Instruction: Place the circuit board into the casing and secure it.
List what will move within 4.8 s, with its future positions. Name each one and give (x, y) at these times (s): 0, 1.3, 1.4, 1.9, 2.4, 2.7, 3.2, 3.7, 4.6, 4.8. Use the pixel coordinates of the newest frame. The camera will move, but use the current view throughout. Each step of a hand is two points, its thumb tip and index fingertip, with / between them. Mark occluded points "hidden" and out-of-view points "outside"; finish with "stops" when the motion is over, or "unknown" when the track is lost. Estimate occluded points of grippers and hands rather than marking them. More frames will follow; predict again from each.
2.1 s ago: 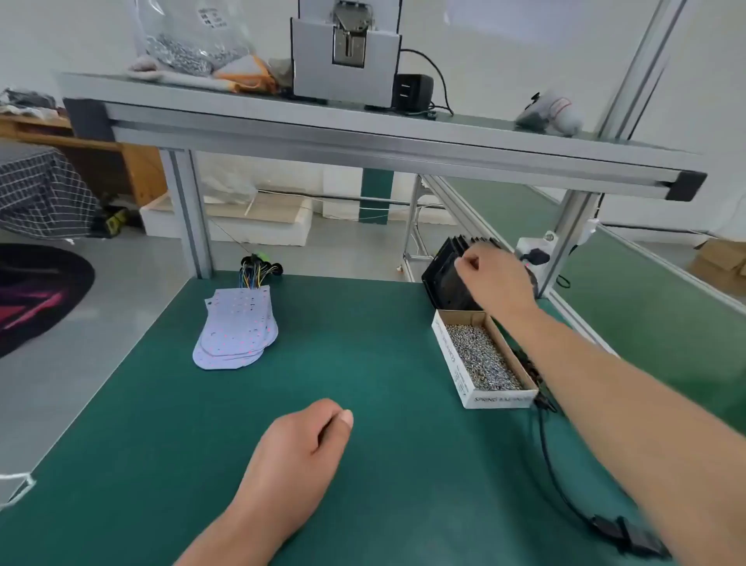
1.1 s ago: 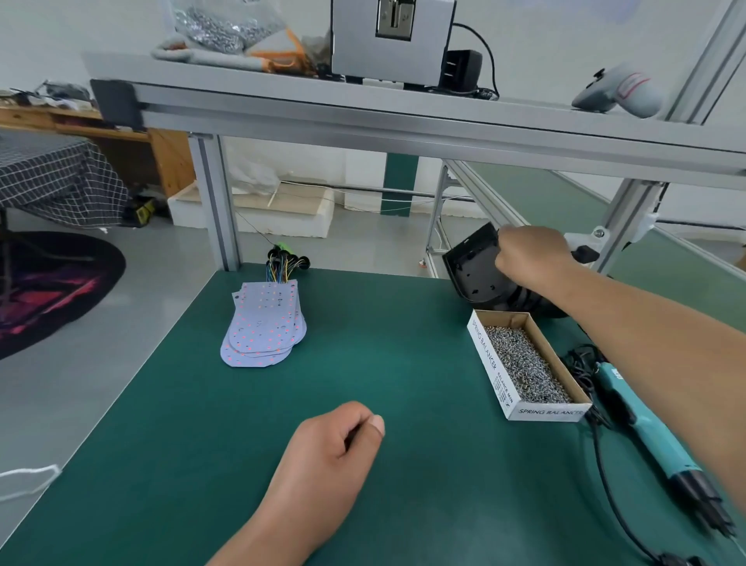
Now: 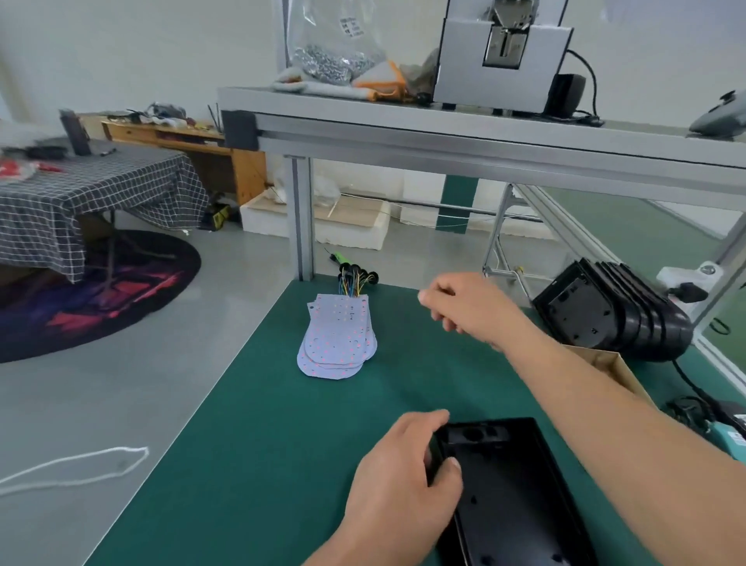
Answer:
black plastic casing: (511, 496) (521, 515) stops
white LED circuit board with cable: (338, 329) (425, 366) (434, 393) (461, 481) (423, 454) (406, 415) (381, 425) (380, 444) (439, 470) (439, 470)
left hand: (459, 460)/(452, 407) (414, 418)/(386, 366) (425, 419)/(369, 356) (454, 434)/(453, 423) (425, 408)/(433, 394) (381, 380)/(398, 367) (387, 388)/(403, 404) (397, 395)/(424, 398) (435, 419)/(455, 429) (436, 419)/(452, 421)
right hand: (424, 298)/(434, 315) (463, 315)/(464, 306) (478, 337)/(474, 309) (504, 339)/(473, 301) (464, 319)/(459, 328) (466, 405)/(470, 407) (559, 380)/(554, 382) (490, 325)/(502, 348) (518, 431)/(532, 396) (508, 442)/(526, 417)

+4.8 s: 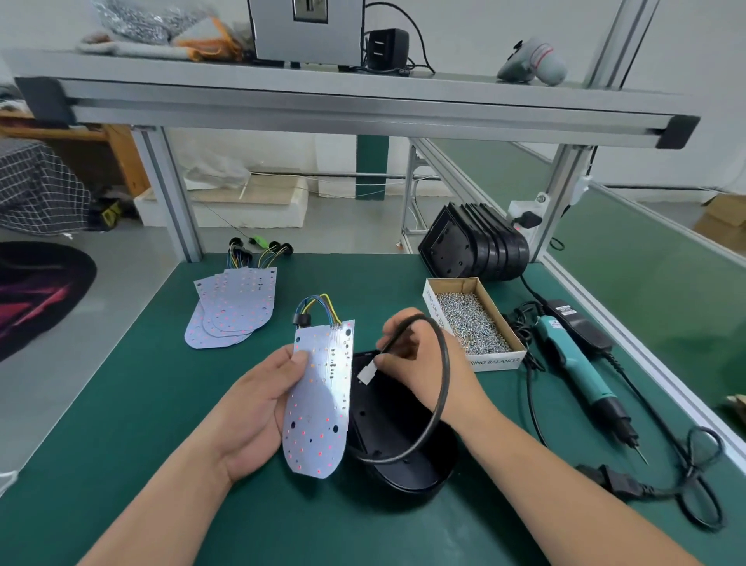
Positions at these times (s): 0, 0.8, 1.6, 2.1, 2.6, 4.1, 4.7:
black plastic casing: (400, 422) (399, 422) (389, 420) (374, 367) (366, 365) (369, 355) (369, 380)
white LED circuit board with cable: (318, 398) (327, 398) (326, 435) (319, 409) (310, 415) (288, 376) (318, 381)
left hand: (308, 356)/(329, 357) (313, 353)/(334, 348) (330, 380)/(351, 376) (313, 360)/(337, 350) (312, 359)/(334, 337) (282, 345)/(306, 334) (292, 344)/(320, 337)
right hand: (378, 363)/(387, 339) (377, 363)/(373, 354) (374, 347)/(385, 327) (388, 343)/(366, 311) (365, 353)/(364, 362) (435, 281)/(389, 305) (381, 317)/(376, 357)

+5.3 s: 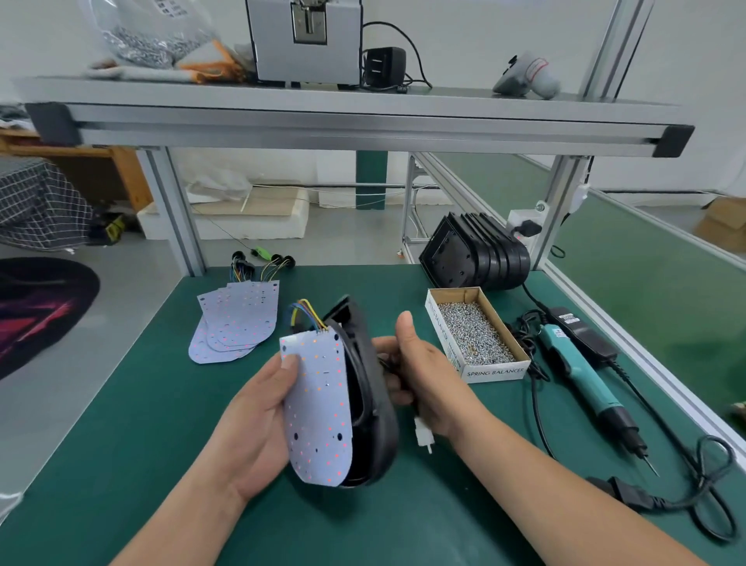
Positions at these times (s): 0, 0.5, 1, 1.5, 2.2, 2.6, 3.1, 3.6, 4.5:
black plastic casing: (368, 394) (352, 378) (350, 383) (373, 398) (361, 392) (342, 378) (339, 380) (346, 377) (330, 361)
white LED circuit board with cable: (317, 406) (305, 388) (305, 397) (325, 413) (349, 415) (365, 420) (373, 412) (441, 398) (457, 374)
left hand: (294, 359)/(319, 348) (277, 348)/(303, 330) (283, 350)/(310, 335) (300, 362)/(322, 340) (338, 370)/(344, 351) (319, 365)/(303, 315) (316, 365)/(329, 338) (302, 361)/(307, 333) (298, 350)/(291, 317)
right hand: (392, 314)/(353, 350) (401, 343)/(393, 323) (371, 359)/(371, 372) (368, 348)/(358, 351) (315, 312)/(318, 289) (358, 315)/(353, 294) (381, 282)/(378, 270) (389, 282)/(393, 274) (416, 295)/(394, 275)

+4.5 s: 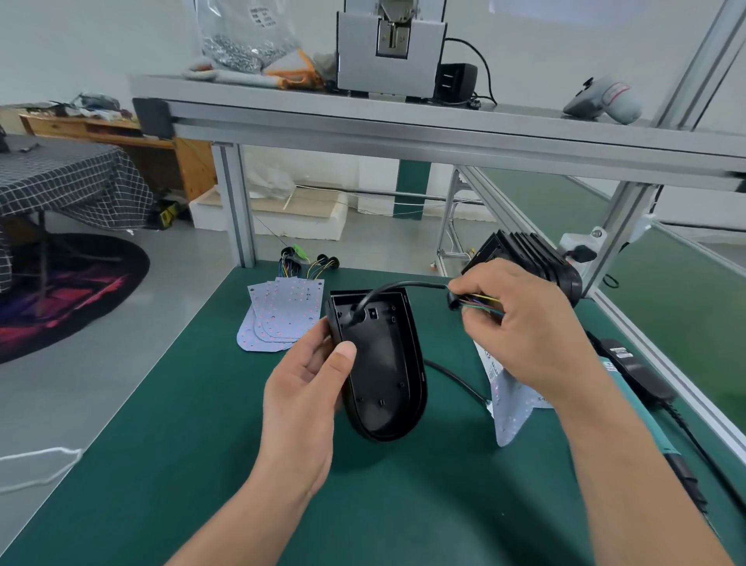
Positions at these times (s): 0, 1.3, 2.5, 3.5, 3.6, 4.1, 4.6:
black plastic casing: (379, 364) (460, 365) (421, 385) (418, 386) (418, 388) (423, 387) (411, 383)
white LED circuit board with cable: (508, 394) (523, 429) (481, 431) (471, 428) (469, 429) (475, 436) (468, 431)
left hand: (349, 349)/(346, 316) (442, 342)/(427, 290) (408, 374)/(396, 328) (409, 376)/(401, 327) (406, 377)/(399, 328) (406, 370)/(400, 329) (395, 366)/(394, 325)
right hand: (471, 309)/(452, 287) (457, 319)/(442, 284) (420, 326)/(409, 318) (419, 325)/(438, 333) (412, 329)/(426, 339) (419, 333)/(416, 335) (407, 340)/(393, 334)

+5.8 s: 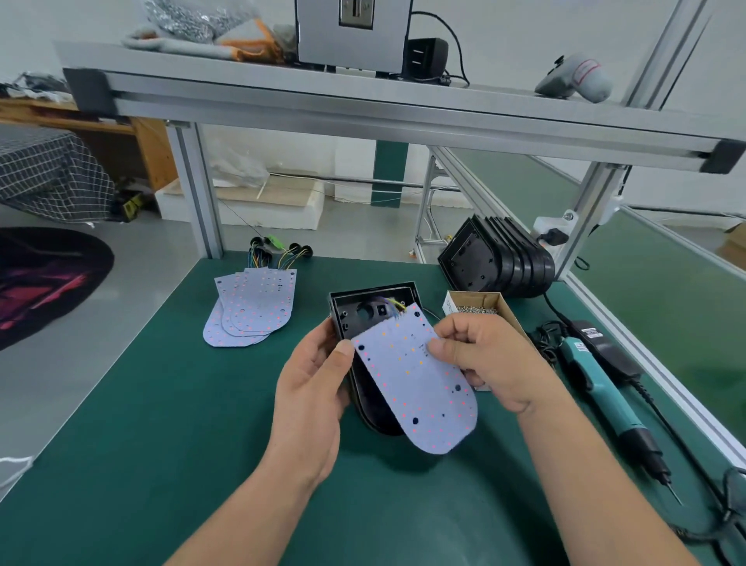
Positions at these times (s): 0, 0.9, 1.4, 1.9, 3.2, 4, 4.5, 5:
black plastic casing: (375, 359) (377, 362) (372, 370) (370, 370) (385, 395) (372, 381) (347, 368) (351, 368)
white LED circuit board with cable: (415, 379) (383, 363) (375, 371) (371, 371) (388, 396) (376, 383) (349, 370) (353, 371)
left hand: (343, 351)/(347, 322) (342, 359)/(347, 322) (351, 343)/(337, 318) (354, 341)/(342, 321) (369, 351)/(370, 331) (351, 349)/(355, 337) (330, 343)/(329, 332) (336, 343)/(338, 330)
right hand: (429, 348)/(434, 351) (408, 337)/(418, 341) (392, 344)/(398, 331) (391, 330)/(396, 335) (392, 337)/(389, 355) (396, 372)/(376, 377) (370, 410)/(370, 348) (369, 384)/(365, 365)

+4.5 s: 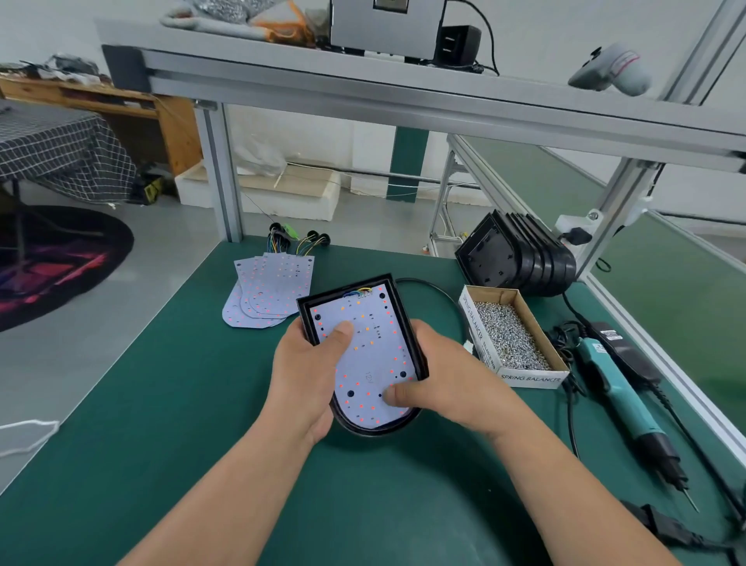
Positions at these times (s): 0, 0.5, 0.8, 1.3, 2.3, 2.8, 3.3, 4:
black plastic casing: (364, 354) (367, 353) (379, 362) (373, 370) (392, 401) (381, 390) stops
white LED circuit board with cable: (365, 356) (370, 357) (366, 367) (356, 374) (377, 403) (364, 390) (359, 323) (363, 324)
left hand: (348, 328)/(347, 317) (354, 328)/(356, 316) (361, 329)/(389, 333) (358, 331)/(380, 329) (396, 354)/(410, 356) (372, 350)/(401, 347) (389, 345)/(397, 348) (394, 362)/(407, 338)
right hand: (385, 395)/(386, 335) (385, 370)/(381, 352) (412, 352)/(401, 310) (402, 338)/(399, 350) (423, 344)/(419, 352) (411, 343)/(406, 351) (427, 345)/(408, 338) (421, 333)/(417, 338)

